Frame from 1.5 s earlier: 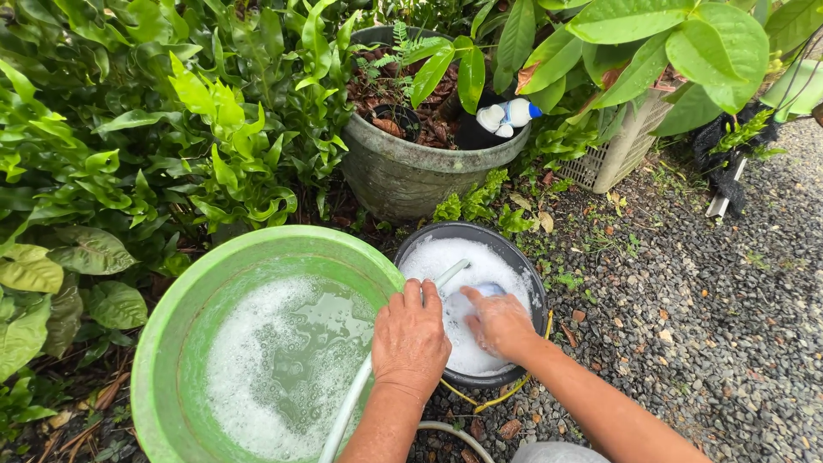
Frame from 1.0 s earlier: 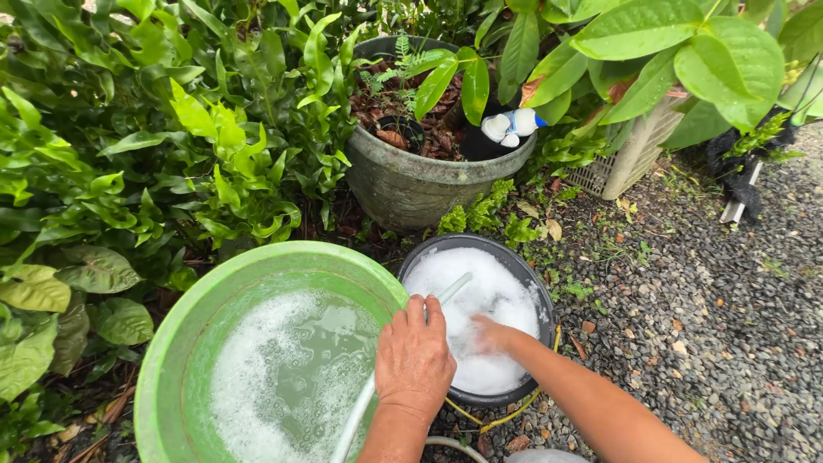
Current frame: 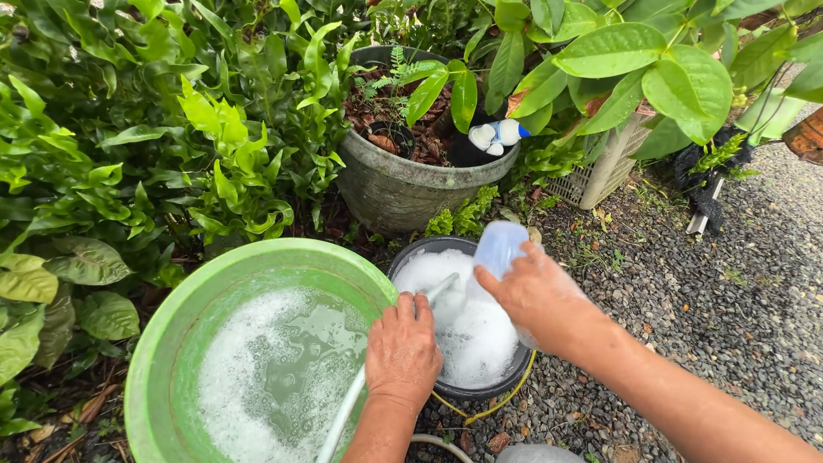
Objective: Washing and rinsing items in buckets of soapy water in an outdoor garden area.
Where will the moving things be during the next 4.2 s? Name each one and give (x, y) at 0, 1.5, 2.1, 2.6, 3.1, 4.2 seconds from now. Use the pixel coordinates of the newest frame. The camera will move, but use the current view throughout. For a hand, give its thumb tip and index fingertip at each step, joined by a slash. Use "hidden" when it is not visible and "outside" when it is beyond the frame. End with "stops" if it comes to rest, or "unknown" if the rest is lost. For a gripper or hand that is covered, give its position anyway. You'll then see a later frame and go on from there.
translucent plastic measuring cup: (499, 251) (457, 341) (494, 307) (454, 304) hidden (430, 240)
right hand: (522, 309)/(479, 271) (483, 336)/(453, 316) (520, 306)/(490, 279) (467, 343)/(442, 327) (452, 338)/(437, 327) (465, 234)/(441, 208)

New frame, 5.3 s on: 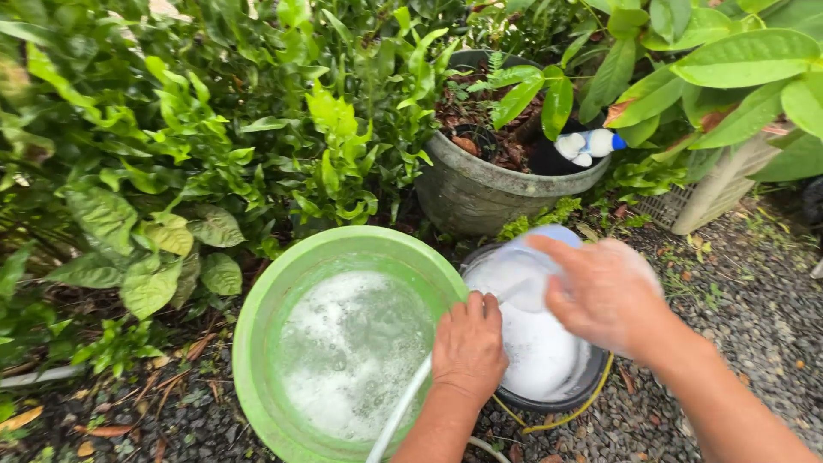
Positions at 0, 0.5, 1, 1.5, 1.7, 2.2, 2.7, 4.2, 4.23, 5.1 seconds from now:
translucent plastic measuring cup: (540, 264) hidden hidden hidden (514, 324) (530, 335) (530, 344) stops
right hand: (536, 286)/(516, 243) (501, 354)/(485, 332) (490, 343)/(486, 340) (499, 353)/(497, 337) (515, 353)/(509, 320) (552, 352)/(539, 315) (554, 353)/(545, 319) stops

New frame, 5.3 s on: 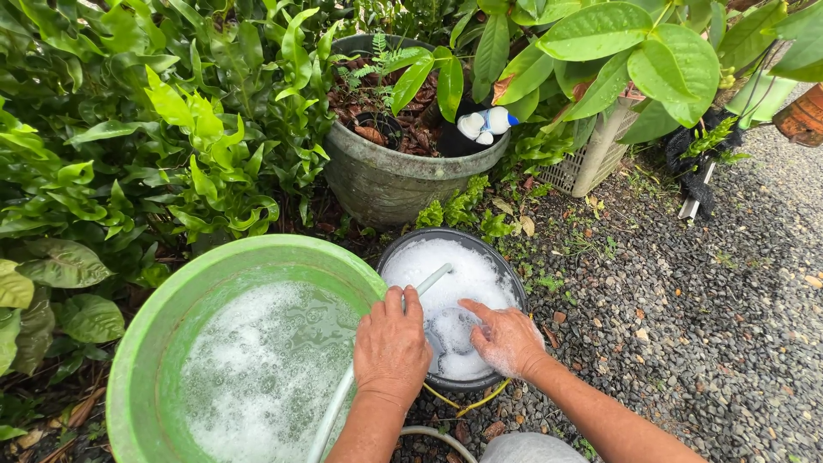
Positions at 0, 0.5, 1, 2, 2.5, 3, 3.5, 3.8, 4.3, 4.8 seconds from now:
translucent plastic measuring cup: (453, 331) (453, 331) (453, 329) (452, 328) (453, 329) (443, 329) (435, 329) (460, 326) (493, 241) (478, 242)
right hand: (475, 331)/(461, 302) (474, 330)/(459, 302) (473, 330)/(459, 301) (471, 329)/(457, 301) (472, 333)/(457, 304) (454, 332)/(439, 308) (446, 341)/(430, 330) (482, 317)/(450, 303) (510, 256)/(483, 223) (486, 288)/(456, 256)

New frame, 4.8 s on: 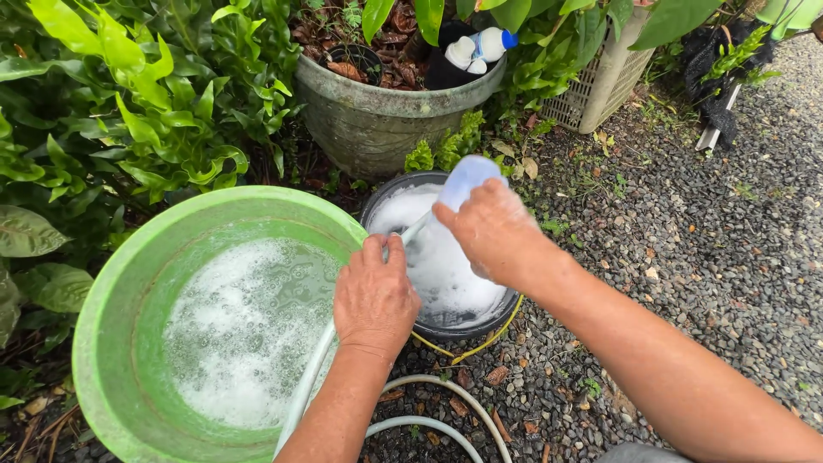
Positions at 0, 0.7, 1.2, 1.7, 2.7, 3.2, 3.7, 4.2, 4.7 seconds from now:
translucent plastic measuring cup: (468, 184) (450, 245) (440, 278) (474, 193) hidden hidden (447, 287) (476, 237) (316, 213)
right hand: (478, 235)/(444, 201) (436, 282)/(440, 273) (457, 279)/(441, 259) (481, 224)/(455, 188) (431, 307)/(420, 294) (441, 287)/(443, 283) (467, 269)/(433, 263) (505, 219)/(463, 207) (332, 202)/(300, 168)

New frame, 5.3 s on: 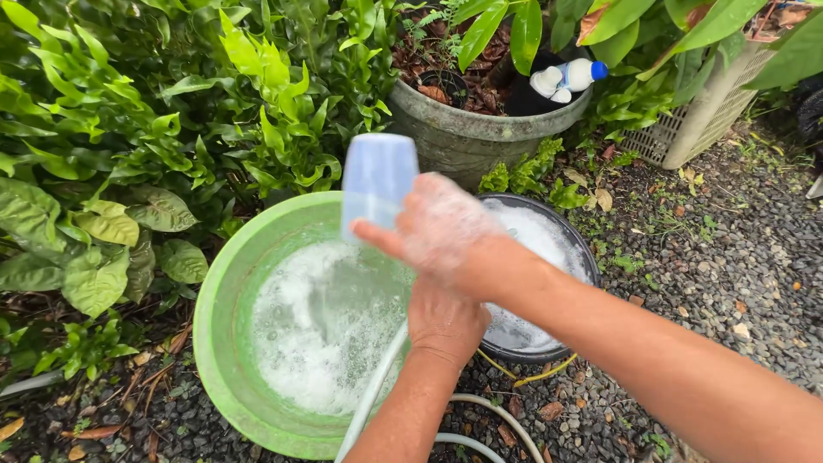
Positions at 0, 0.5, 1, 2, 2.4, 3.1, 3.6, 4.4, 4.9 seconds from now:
translucent plastic measuring cup: (379, 184) (505, 293) (525, 269) (575, 210) (558, 192) (564, 235) (571, 232) (549, 247) (540, 244)
right hand: (409, 245)/(367, 224) (531, 293)/(499, 266) (475, 303)/(467, 295) (555, 270)/(538, 230) (559, 261)/(523, 212) (549, 283)/(547, 247) (556, 280)/(556, 243) (556, 264)/(564, 224) (559, 262)/(566, 229)

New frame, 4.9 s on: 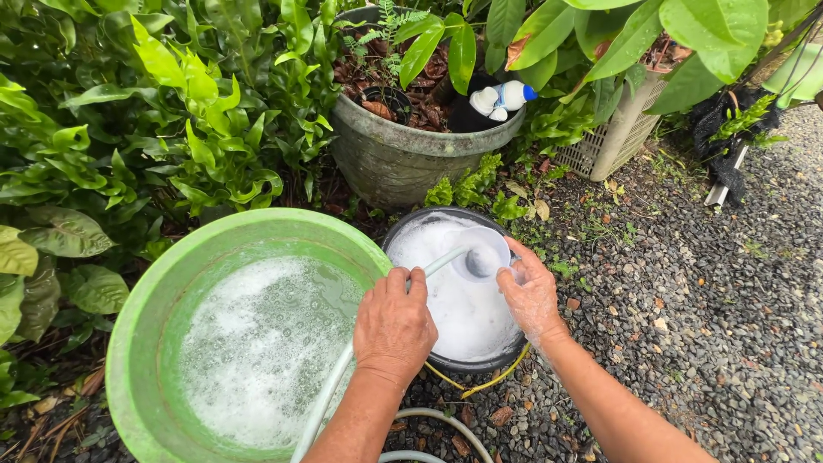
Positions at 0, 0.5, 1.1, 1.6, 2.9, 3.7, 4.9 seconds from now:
translucent plastic measuring cup: (481, 256) (476, 260) (511, 250) (519, 217) (415, 204) (500, 288) (465, 312)
right hand: (499, 273)/(504, 241) (496, 275)/(498, 247) (508, 266)/(511, 228) (513, 277)/(480, 238) (427, 218)/(417, 177) (486, 272)/(481, 258) (464, 329)/(457, 304)

